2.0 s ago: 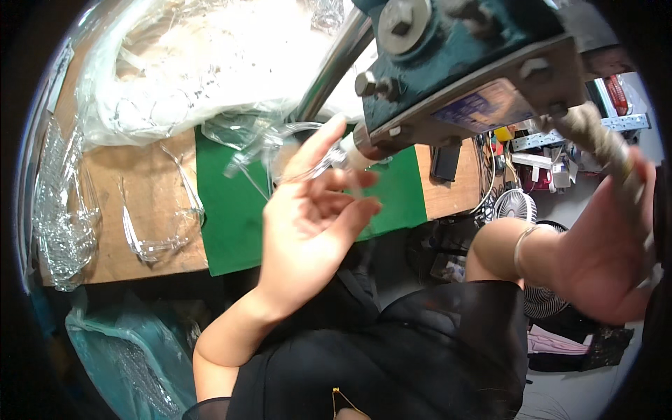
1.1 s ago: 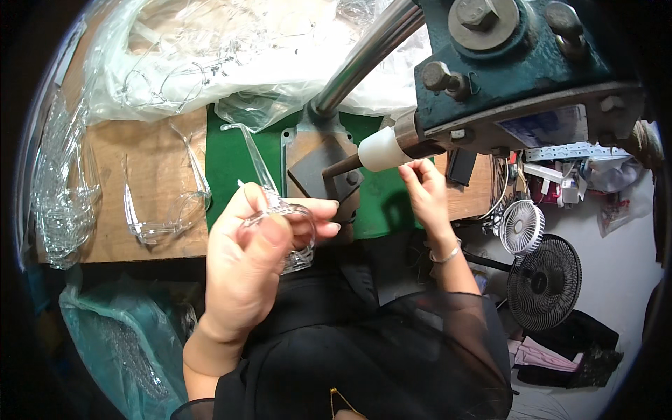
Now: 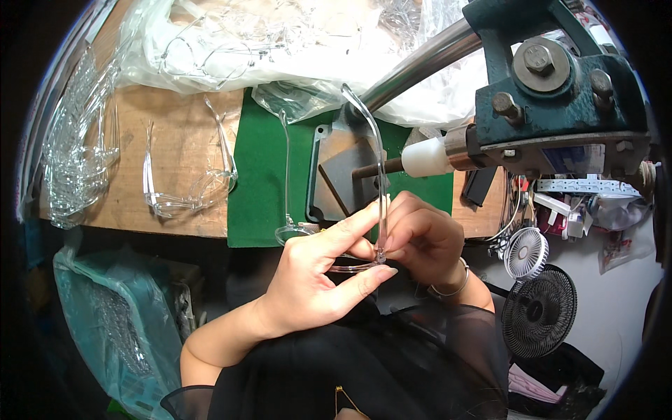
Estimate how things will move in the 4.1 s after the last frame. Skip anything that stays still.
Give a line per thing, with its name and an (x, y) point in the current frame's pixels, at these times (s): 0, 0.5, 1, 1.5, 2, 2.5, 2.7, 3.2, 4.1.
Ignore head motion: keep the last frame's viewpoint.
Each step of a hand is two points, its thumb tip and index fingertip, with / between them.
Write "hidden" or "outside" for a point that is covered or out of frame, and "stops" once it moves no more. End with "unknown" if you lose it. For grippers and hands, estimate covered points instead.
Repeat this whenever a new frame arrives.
cloth-wrapped press lever: (647, 181) (647, 181) (606, 272) (634, 223) (648, 181) stops
clear eyeglass frame: (331, 252) (387, 198) (411, 172) (236, 204) (206, 191) hidden hidden hidden hidden
clear eyeglass frame: hidden hidden hidden hidden hidden (303, 148) (298, 148) (306, 167) (332, 209)
left hand: (382, 277)/(377, 204) (428, 215)/(415, 150) (446, 183)/(430, 127) (274, 203)/(256, 181) (198, 64)/(191, 45) (222, 148)/(239, 153) (268, 205)/(271, 172) (350, 241)/(345, 178) (390, 283)/(388, 203)
right hand: (378, 254)/(386, 244) (632, 237)/(626, 206) (536, 410)/(566, 359) unknown

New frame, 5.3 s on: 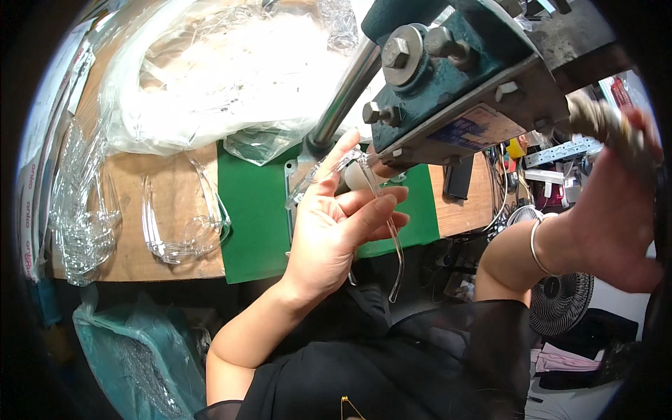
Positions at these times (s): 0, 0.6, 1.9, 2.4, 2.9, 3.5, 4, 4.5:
cloth-wrapped press lever: (632, 145) (610, 162) (600, 114) (600, 114) (600, 114) (590, 182) (566, 245) (612, 112)
clear eyeglass frame: (328, 173) (306, 172) (297, 272) (304, 272) (309, 276) (343, 210) (363, 188) (219, 245)
left hand: (390, 203)/(353, 144) (374, 226)/(349, 154) (343, 282)/(329, 223) (349, 285)/(333, 222) (355, 292)/(338, 222) (388, 209)/(364, 153) (399, 190)/(376, 139) (247, 226)/(233, 207)

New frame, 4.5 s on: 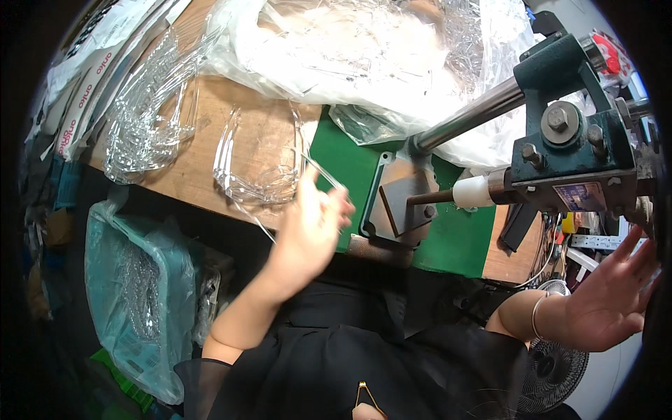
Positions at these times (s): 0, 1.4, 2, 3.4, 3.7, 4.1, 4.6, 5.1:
cloth-wrapped press lever: (645, 218) (645, 218) (645, 218) (645, 218) hidden (607, 287) (651, 209) (651, 209)
clear eyeglass frame: hidden (379, 161) (387, 214) (399, 198) (437, 168) (459, 169) (412, 154) (410, 212)
left hand: (338, 192)/(325, 170) (393, 205)/(392, 159) (422, 276)/(423, 212) (440, 278)/(439, 194) (484, 216)/(464, 155) (493, 205)/(480, 180) (419, 227)/(439, 219) (412, 210)/(412, 224)

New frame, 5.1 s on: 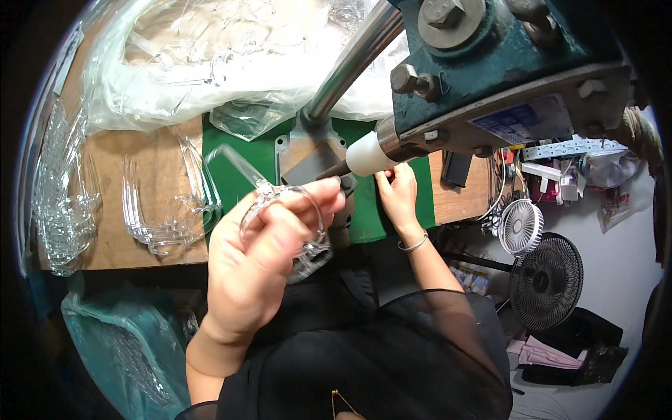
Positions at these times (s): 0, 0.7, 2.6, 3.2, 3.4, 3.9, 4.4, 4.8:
clear eyeglass frame: (286, 220) (297, 256) (332, 204) (216, 288) (180, 233) hidden hidden hidden
nested bunch of clear eyeglass frames: (171, 223) (171, 223) (171, 223) (171, 223) (169, 221) (177, 236) (71, 196) hidden
left hand: (283, 220)/(298, 232) (351, 276)/(339, 212) (382, 199)/(351, 131) (261, 288)/(210, 248) (215, 231)/(196, 202) (185, 266)/(179, 252) (72, 192)/(73, 185) (217, 59)/(212, 39)
right hand: (376, 169)/(381, 171) (347, 256)/(355, 246) unknown

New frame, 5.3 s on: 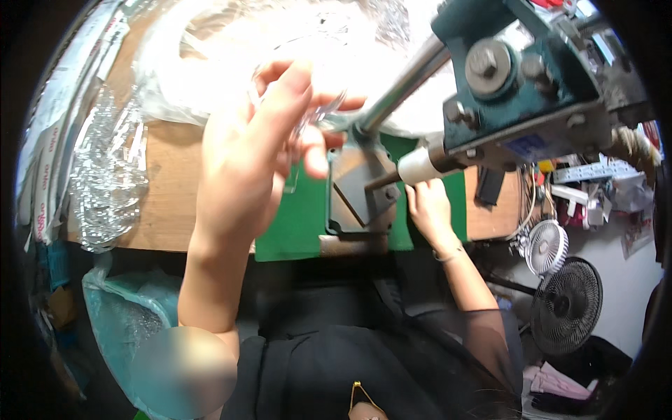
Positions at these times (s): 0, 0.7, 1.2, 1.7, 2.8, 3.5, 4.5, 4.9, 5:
cloth-wrapped press lever: (636, 149) (636, 149) (636, 149) (636, 149) (645, 178) (633, 145) stops
clear eyeglass frame: (299, 115) (313, 197) (341, 217) (346, 219) (377, 157) (336, 163) (354, 244) (349, 250) (353, 252)
left hand: (290, 72)/(313, 69) (352, 233)/(352, 191) (395, 275)/(379, 205) (403, 282)/(396, 212) (440, 192)/(405, 135) (398, 233)/(381, 159) (402, 263)/(392, 201) (396, 267)/(388, 202) (398, 269)/(393, 202)
right hand: (411, 190)/(416, 174) (412, 190)/(416, 186) (419, 222)/(425, 218) (396, 258)/(402, 248) unknown

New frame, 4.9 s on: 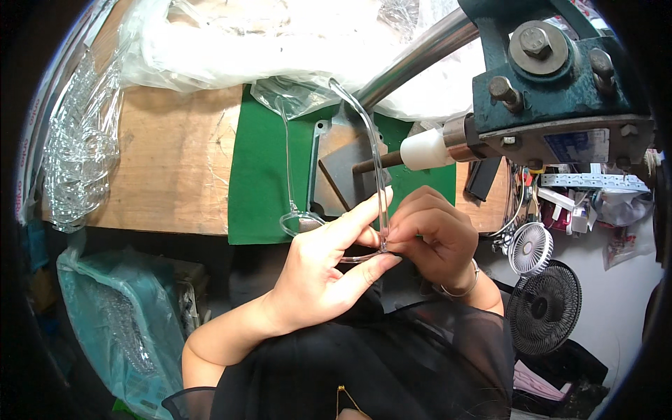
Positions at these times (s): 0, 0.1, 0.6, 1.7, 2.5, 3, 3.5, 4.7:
cloth-wrapped press lever: hidden hidden hidden hidden hidden (619, 267) (650, 172) hidden
clear eyeglass frame: (334, 239) (339, 241) (334, 234) (406, 182) (419, 171) (419, 164) (191, 165) (185, 178)
left hand: (387, 261)/(383, 187) (389, 264)/(389, 188) (386, 262)/(384, 189) (439, 201)/(427, 127) (439, 184)/(426, 120) (440, 176)/(435, 124) (243, 168)/(237, 160) (204, 7)/(204, 6)

